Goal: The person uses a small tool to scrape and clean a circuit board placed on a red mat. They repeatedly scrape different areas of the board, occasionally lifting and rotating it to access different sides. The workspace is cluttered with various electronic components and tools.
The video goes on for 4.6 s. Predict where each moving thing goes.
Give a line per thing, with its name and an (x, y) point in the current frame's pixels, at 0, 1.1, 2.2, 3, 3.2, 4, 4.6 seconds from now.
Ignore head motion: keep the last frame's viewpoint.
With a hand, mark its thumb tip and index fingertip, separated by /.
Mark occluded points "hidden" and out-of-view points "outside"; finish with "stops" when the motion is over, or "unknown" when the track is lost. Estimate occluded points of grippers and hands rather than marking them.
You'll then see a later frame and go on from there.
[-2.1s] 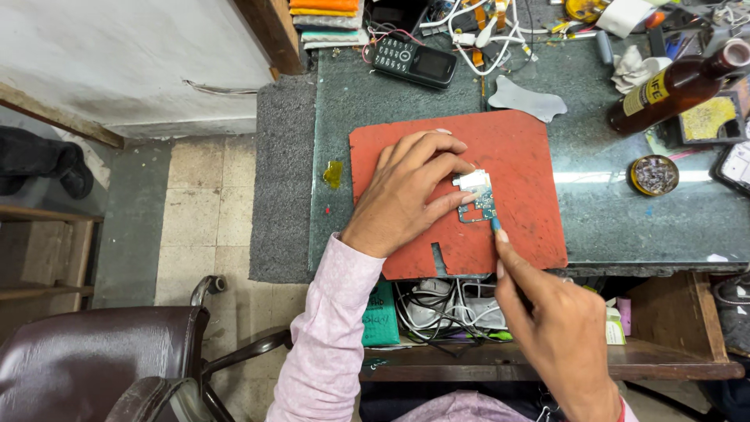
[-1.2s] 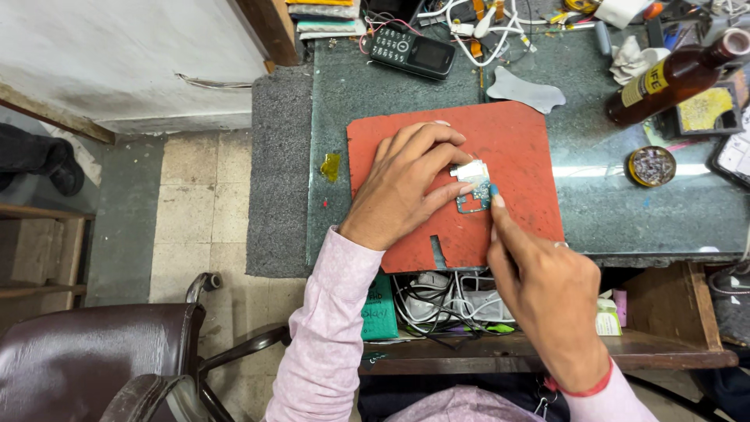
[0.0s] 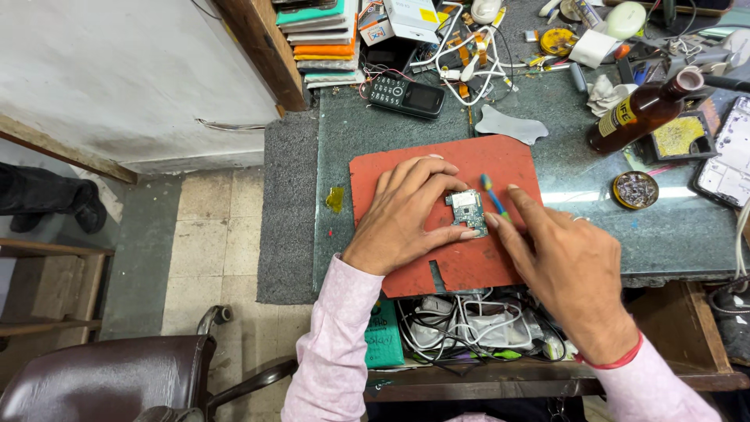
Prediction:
small circuit board: (468, 212) (453, 159) (452, 164) (454, 164) (453, 163) (457, 165) (463, 168)
blue and green toothbrush: (499, 207) (467, 228) stops
left hand: (471, 239)/(459, 186) (452, 175)/(436, 129) (453, 178)/(440, 138) (451, 180)/(441, 138) (452, 180)/(441, 138) (455, 181)/(444, 139) (461, 183)/(454, 142)
right hand: (495, 222)/(515, 190) (480, 187)/(478, 178) (476, 192)/(474, 183) (476, 194)/(475, 183) (476, 195)/(475, 184) (478, 193)/(478, 185) (479, 199)/(488, 191)

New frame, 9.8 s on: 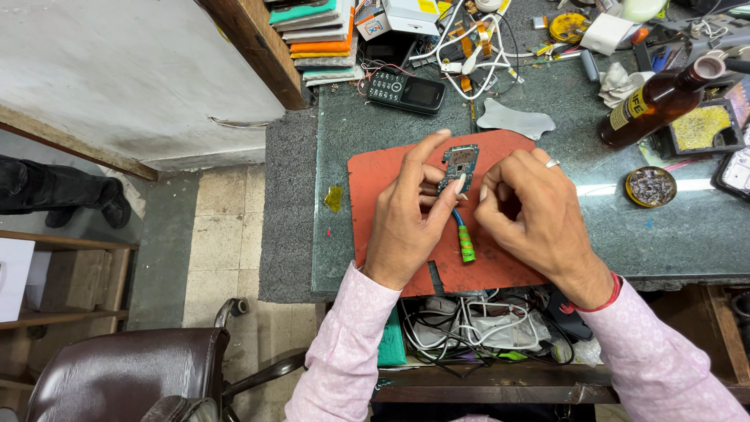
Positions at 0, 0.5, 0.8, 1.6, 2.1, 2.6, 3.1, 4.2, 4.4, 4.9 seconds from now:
small circuit board: (459, 169) (407, 163) (412, 168) (438, 197) stops
blue and green toothbrush: (463, 230) (463, 230) (462, 217) (481, 198) (465, 190) (467, 187) (463, 187) (490, 225) (493, 230) (475, 232)
left hand: (457, 185)/(444, 132) (412, 177)/(396, 136) (416, 183)/(398, 145) (439, 218)/(423, 176) (441, 215)/(423, 175) (440, 218)/(427, 176) (445, 225)/(429, 173) stops
right hand: (487, 197)/(497, 193) (448, 211)/(476, 205) (457, 222)/(466, 210) (470, 209)/(479, 179) (482, 201)/(465, 182) (487, 200)/(464, 178) (472, 205)/(464, 181) (476, 223)/(473, 188) (479, 227)/(476, 198) (462, 228)/(459, 201)

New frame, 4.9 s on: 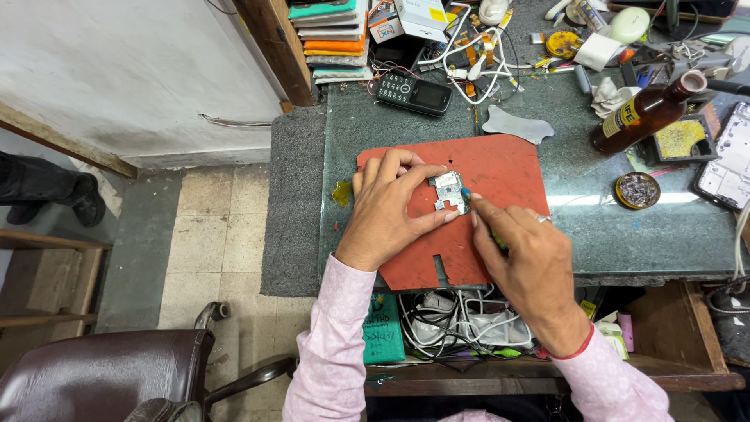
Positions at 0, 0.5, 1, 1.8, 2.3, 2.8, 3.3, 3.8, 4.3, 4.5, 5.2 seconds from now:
blue and green toothbrush: (487, 225) (470, 202) (468, 194) (469, 197) (466, 190) (466, 197) (471, 211) (467, 212) (464, 197) (465, 210) (466, 196)
right hand: (475, 221)/(473, 195) (470, 235)/(468, 202) (470, 230)/(468, 196) (473, 234)/(468, 202) (471, 228)/(467, 195) (472, 235)/(469, 203) (475, 245)/(469, 210) (473, 247)/(465, 212) (473, 237)/(466, 206) (470, 244)/(464, 209) (474, 236)/(470, 204)

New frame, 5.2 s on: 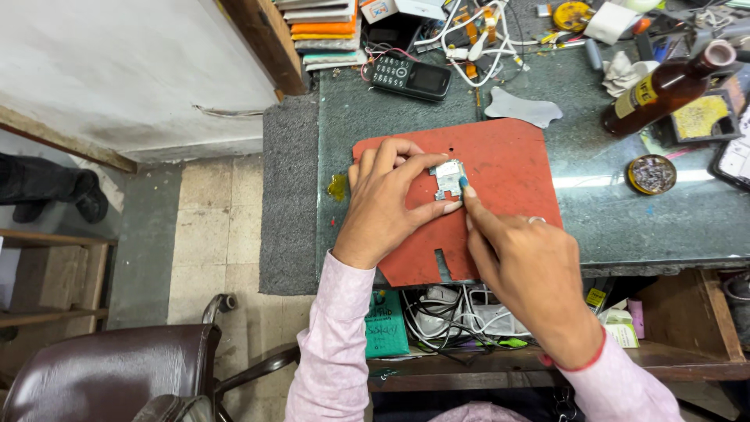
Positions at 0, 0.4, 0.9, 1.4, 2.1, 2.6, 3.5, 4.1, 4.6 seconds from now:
right hand: (474, 229)/(469, 196) (477, 227)/(471, 192) (475, 228)/(472, 191) (474, 228)/(474, 188) (472, 244)/(473, 204) (471, 246)/(472, 207) (468, 229)/(468, 191) stops

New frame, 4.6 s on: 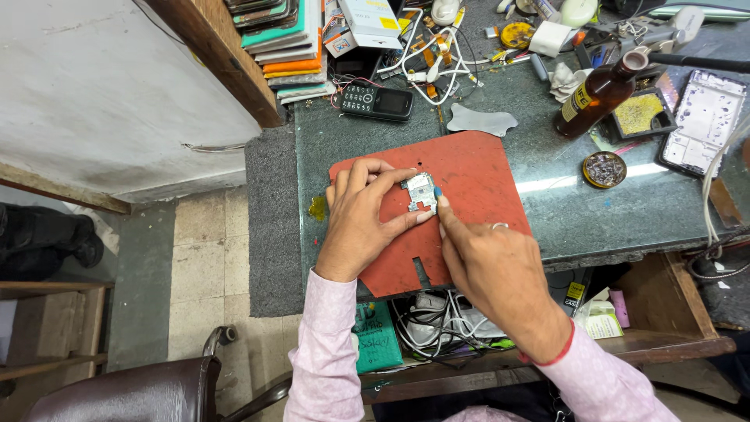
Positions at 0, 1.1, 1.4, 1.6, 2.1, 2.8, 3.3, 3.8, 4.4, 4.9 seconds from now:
blue and green toothbrush: (439, 197) (481, 165) (464, 181) (451, 185) (433, 186) (452, 177) (443, 181) (434, 184) stops
right hand: (446, 236)/(442, 201) (500, 165)/(491, 155) (478, 178)/(476, 169) (467, 185)/(463, 175) (461, 191)/(440, 179) (480, 192)/(444, 182) (482, 189)/(442, 181) (473, 188)/(436, 182) (482, 186)/(444, 183) (478, 189)/(442, 183)

